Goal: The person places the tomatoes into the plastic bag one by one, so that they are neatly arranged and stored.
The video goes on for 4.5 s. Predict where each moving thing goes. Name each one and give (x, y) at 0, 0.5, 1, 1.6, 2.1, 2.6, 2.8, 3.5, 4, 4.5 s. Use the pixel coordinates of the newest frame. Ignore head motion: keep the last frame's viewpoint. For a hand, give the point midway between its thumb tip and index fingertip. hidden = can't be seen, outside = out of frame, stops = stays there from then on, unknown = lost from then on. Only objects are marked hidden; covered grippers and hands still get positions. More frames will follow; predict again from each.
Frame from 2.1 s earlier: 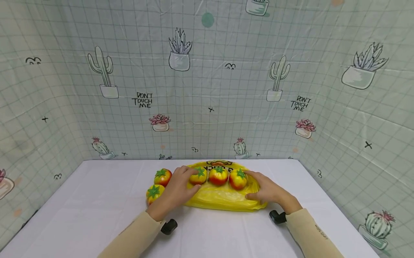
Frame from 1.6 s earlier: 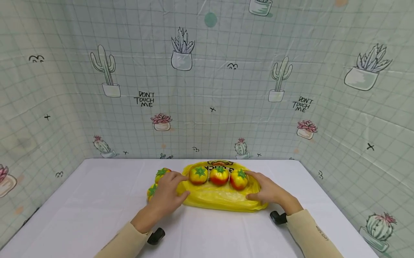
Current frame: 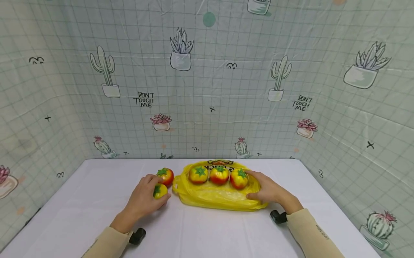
yellow-red tomato: (158, 193) (158, 193) (158, 193) (162, 194) (166, 194) (171, 196) (173, 196) (187, 191) (201, 188) (217, 184)
left hand: (169, 188) (167, 189) (167, 189) (171, 190) (175, 192) (180, 193) (182, 194) (196, 190) (210, 185) (224, 182)

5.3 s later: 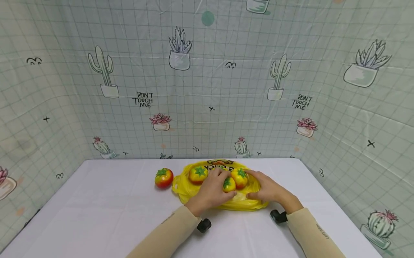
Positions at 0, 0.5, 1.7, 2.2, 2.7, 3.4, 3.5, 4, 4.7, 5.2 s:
left hand: (235, 182) (234, 185) (235, 186) (233, 185) (225, 187) (215, 187) (212, 186) (197, 181) (177, 174) (172, 174)

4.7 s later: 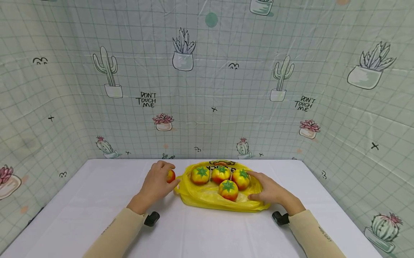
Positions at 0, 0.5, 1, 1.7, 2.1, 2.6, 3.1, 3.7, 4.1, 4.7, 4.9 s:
red-yellow tomato: (166, 178) (167, 177) (166, 178) (167, 177) (167, 177) (169, 177) (172, 179) (184, 179) (191, 179) (201, 181) (204, 182)
left hand: (179, 174) (174, 174) (173, 174) (173, 174) (173, 174) (175, 175) (179, 177) (190, 177) (198, 177) (208, 179) (210, 179)

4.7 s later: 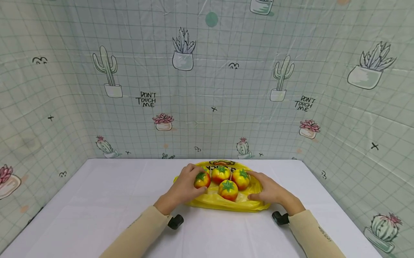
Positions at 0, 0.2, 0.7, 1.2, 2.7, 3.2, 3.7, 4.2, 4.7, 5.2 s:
red-yellow tomato: (201, 181) (204, 182) (209, 184) (210, 185) stops
left hand: (208, 179) (210, 179) (215, 181) (216, 182) (215, 184) (215, 184) (211, 183) (207, 184) (204, 183) (202, 182)

